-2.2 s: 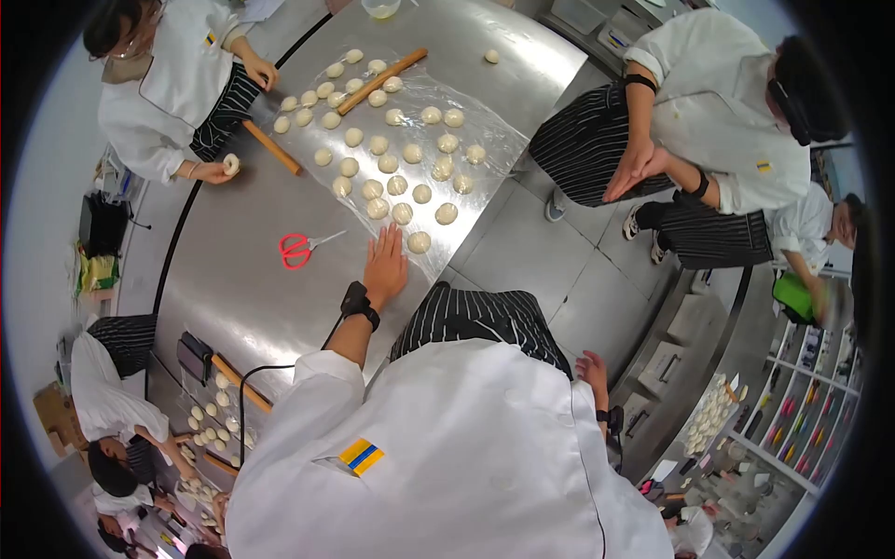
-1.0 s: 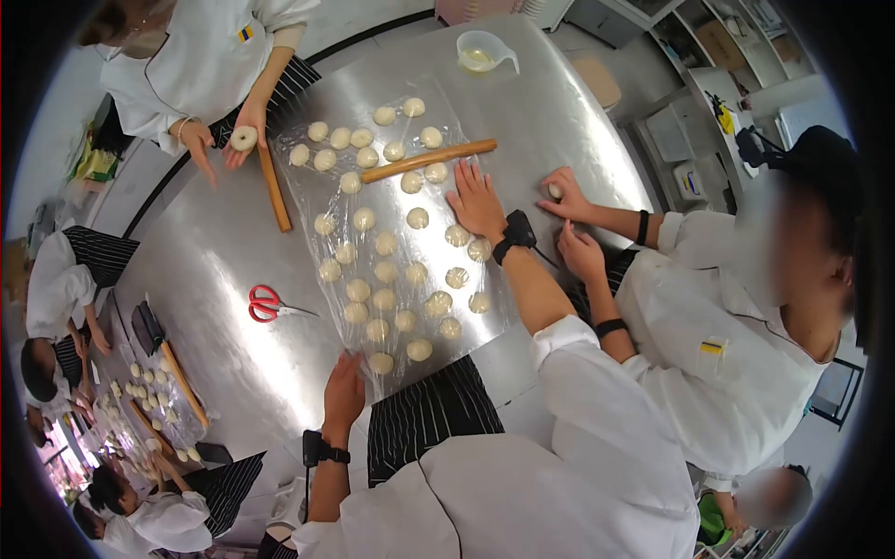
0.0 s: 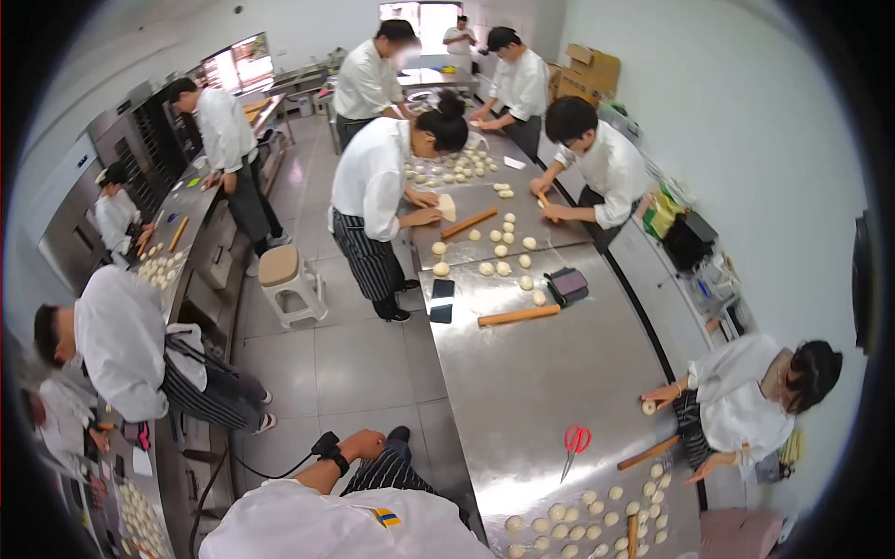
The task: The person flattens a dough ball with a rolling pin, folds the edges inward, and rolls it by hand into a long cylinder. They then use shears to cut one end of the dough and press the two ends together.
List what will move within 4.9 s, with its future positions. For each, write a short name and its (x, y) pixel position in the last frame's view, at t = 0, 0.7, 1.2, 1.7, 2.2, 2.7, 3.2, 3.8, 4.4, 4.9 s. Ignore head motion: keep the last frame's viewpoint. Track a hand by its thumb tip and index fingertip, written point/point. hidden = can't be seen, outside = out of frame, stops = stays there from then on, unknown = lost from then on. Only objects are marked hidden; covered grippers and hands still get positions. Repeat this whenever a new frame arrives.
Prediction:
wooden rolling pin: (519, 316) (519, 316) (524, 316) (530, 348) (545, 366) (532, 345) stops
clear plastic wrap sheet: (501, 279) (501, 279) (501, 279) (501, 279) (514, 279) (516, 268) (515, 254) (513, 253) stops
left hand: (381, 445)/(385, 440) (421, 371)/(426, 372) (493, 326)/(491, 317) (497, 345)/(498, 338) (484, 327)/(493, 327) (493, 306)/(497, 307) (481, 310)/(491, 308) stops
right hand: (592, 557)/outside outside (501, 441)/(502, 436) (515, 341)/(516, 343) (520, 365)/(533, 372) (493, 338)/(507, 328) (522, 301)/(546, 308) (530, 294)/(551, 295) stops

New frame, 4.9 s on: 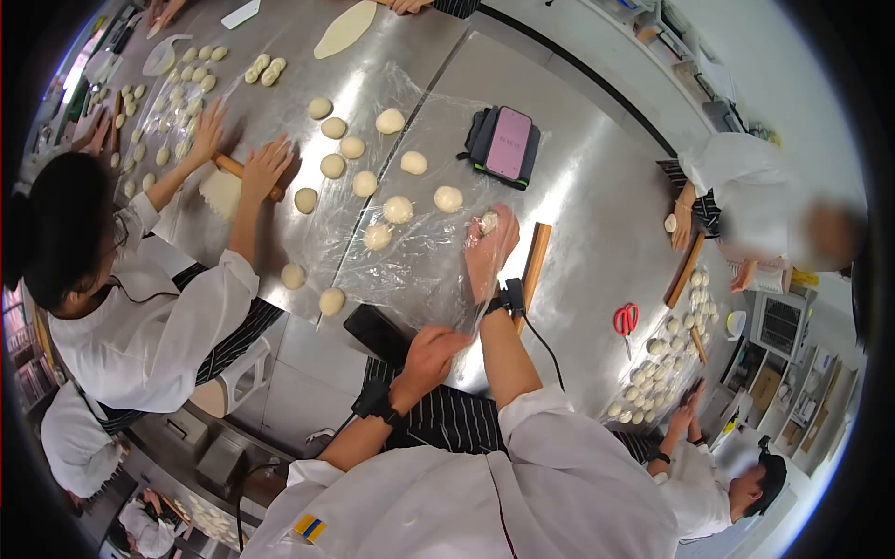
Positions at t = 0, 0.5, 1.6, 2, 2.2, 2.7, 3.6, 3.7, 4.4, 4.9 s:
dough piece: (488, 222) (487, 361) (509, 390) (516, 400) (504, 371) (464, 281) (537, 420) (527, 434) (557, 392) (576, 360)
clear plastic wrap sheet: (417, 226) (423, 224) (435, 257) (433, 256) (431, 258) (418, 246) (441, 229) (454, 224) (444, 238) (442, 234)
left hand: (452, 350)/(464, 342) (454, 354)/(467, 346) (467, 357)/(457, 326) (462, 321)/(446, 295) (449, 308)/(423, 282) (418, 289)/(384, 267) (489, 263)/(494, 230) (498, 284)/(507, 249) (478, 316)/(491, 286) (580, 343)/(576, 335)
right hand: (479, 217)/(500, 203) (498, 341)/(490, 346) (498, 404)/(490, 405) (511, 403)/(503, 399) (504, 403)/(497, 399) (458, 275)/(467, 240) (548, 405)/(537, 409) (539, 423)/(529, 425) (566, 410)/(556, 412) (579, 358)/(567, 359)

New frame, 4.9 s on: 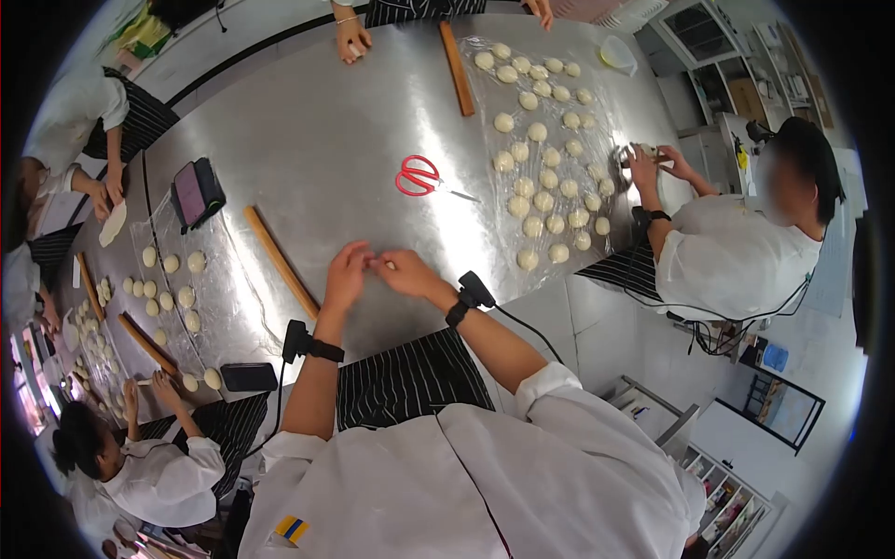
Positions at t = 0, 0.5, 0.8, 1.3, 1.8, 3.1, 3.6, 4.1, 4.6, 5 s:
wooden rolling pin: (282, 263) (282, 263) (282, 263) (282, 263) (282, 263) (357, 277) (353, 277) (346, 252) (334, 217) (345, 244)
dough piece: (390, 264) (378, 305) (356, 311) (366, 281) (363, 287) (350, 268) stops
red-handled scissors: (428, 180) (428, 180) (425, 178) (463, 168) stops
left hand: (362, 252)/(365, 245) (362, 289)/(377, 285) (345, 298)/(357, 293) (372, 276)/(369, 276) (343, 280)/(358, 273) (326, 295)/(326, 281) (327, 286)/(319, 261) (308, 240)/(298, 214) (311, 253)/(303, 229) (311, 265)/(311, 249)
right hand: (377, 264)/(378, 272) (373, 307)/(365, 291) (419, 213)/(428, 180) (454, 198)/(471, 165) (362, 293)/(360, 277) (389, 281)/(393, 268) (379, 262)/(383, 235) (361, 218)/(366, 185) (373, 210)/(376, 178) (381, 238)/(376, 226)

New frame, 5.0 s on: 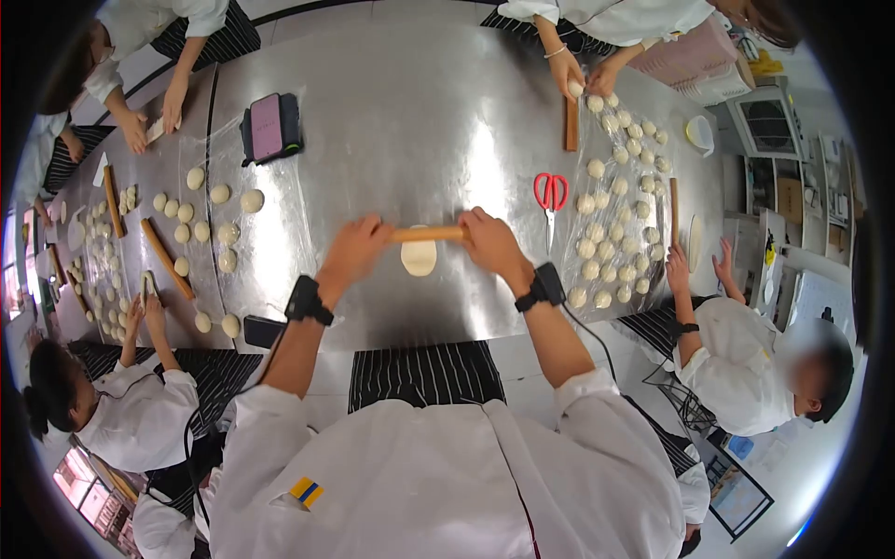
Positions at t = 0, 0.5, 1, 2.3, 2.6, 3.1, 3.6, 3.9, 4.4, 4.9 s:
wooden rolling pin: (425, 233) (420, 250) (417, 272) (419, 270) (415, 254) (415, 209) (420, 194) (414, 266) (420, 310) (422, 328)
left hand: (384, 244)/(389, 228) (398, 251)/(398, 229) (393, 267)/(391, 239) (375, 282)/(389, 263) (387, 259)/(382, 230) (378, 190)/(363, 162) (385, 202)/(387, 193) (391, 292)/(379, 278) (396, 318)/(383, 307) (404, 341)/(389, 336)
right hand: (464, 240)/(463, 227) (440, 241)/(451, 210) (440, 258)/(456, 226) (447, 277)/(455, 247) (442, 246)/(460, 214) (445, 161)/(460, 131) (435, 206)/(446, 195) (452, 268)/(455, 266) (456, 326)/(459, 324) (454, 332)/(457, 328)

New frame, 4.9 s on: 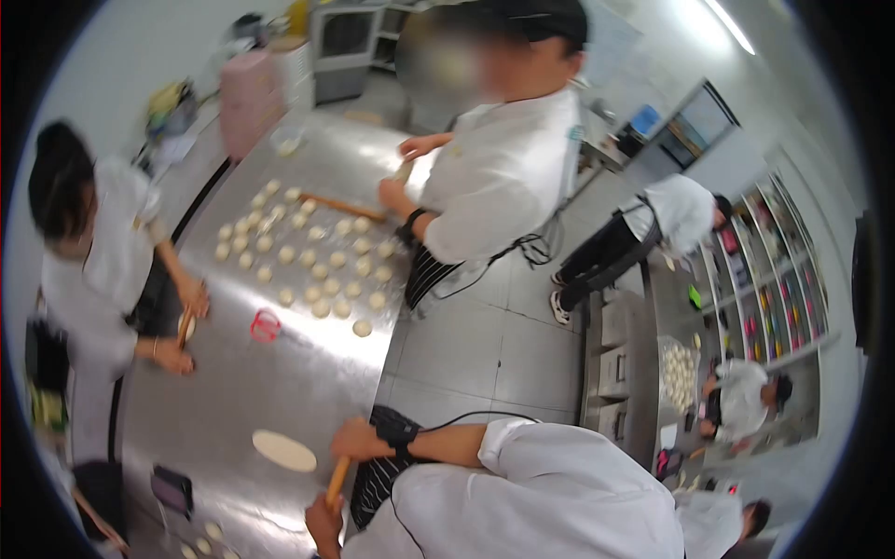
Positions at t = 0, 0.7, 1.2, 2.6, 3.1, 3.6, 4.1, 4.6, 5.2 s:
wooden rolling pin: (338, 478) (277, 449) (278, 447) (326, 465) (279, 446) (255, 437) (237, 421) (306, 459) (236, 501)
left hand: (337, 497)/(331, 505) (263, 469)/(273, 477) (263, 464)/(245, 457) (328, 496)/(314, 486) (278, 471)/(265, 461) (239, 451)/(223, 445) (245, 445)/(231, 440) (309, 481)/(298, 477) (262, 508)/(258, 515)
right hand: (351, 455)/(347, 451) (269, 423)/(279, 420) (254, 419)/(237, 398) (350, 452)/(325, 436) (292, 432)/(272, 419) (240, 412)/(224, 390) (240, 406)/(226, 396) (319, 440)/(303, 439) (319, 432)/(298, 415)

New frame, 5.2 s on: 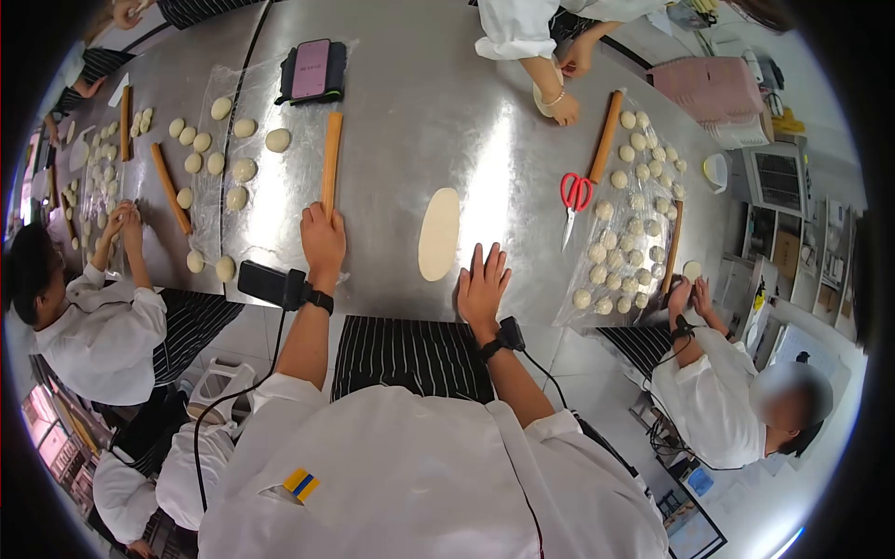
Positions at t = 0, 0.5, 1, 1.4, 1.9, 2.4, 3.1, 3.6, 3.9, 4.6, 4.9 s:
dough piece: (439, 233) (439, 233) (439, 235) (439, 233) (440, 237) (442, 256) (423, 226) (416, 232) stops
left hand: (335, 210)/(321, 205) (385, 233)/(361, 208) (433, 254)/(414, 235) (433, 263)/(409, 258) (434, 260)/(425, 259) (425, 268)/(419, 262) (396, 231)/(398, 203) (392, 238)/(382, 219) (394, 252)/(387, 239) (393, 265)/(393, 246) (406, 289)/(405, 259)
right hand: (465, 273)/(481, 246) (428, 210)/(426, 180) (442, 213)/(424, 195) (449, 203)/(450, 190) (444, 207)/(441, 203) (448, 234)/(437, 231) (444, 233)/(452, 212) (431, 250)/(443, 228) (439, 255)/(443, 233) (441, 263)/(439, 249) (414, 287)/(421, 262)

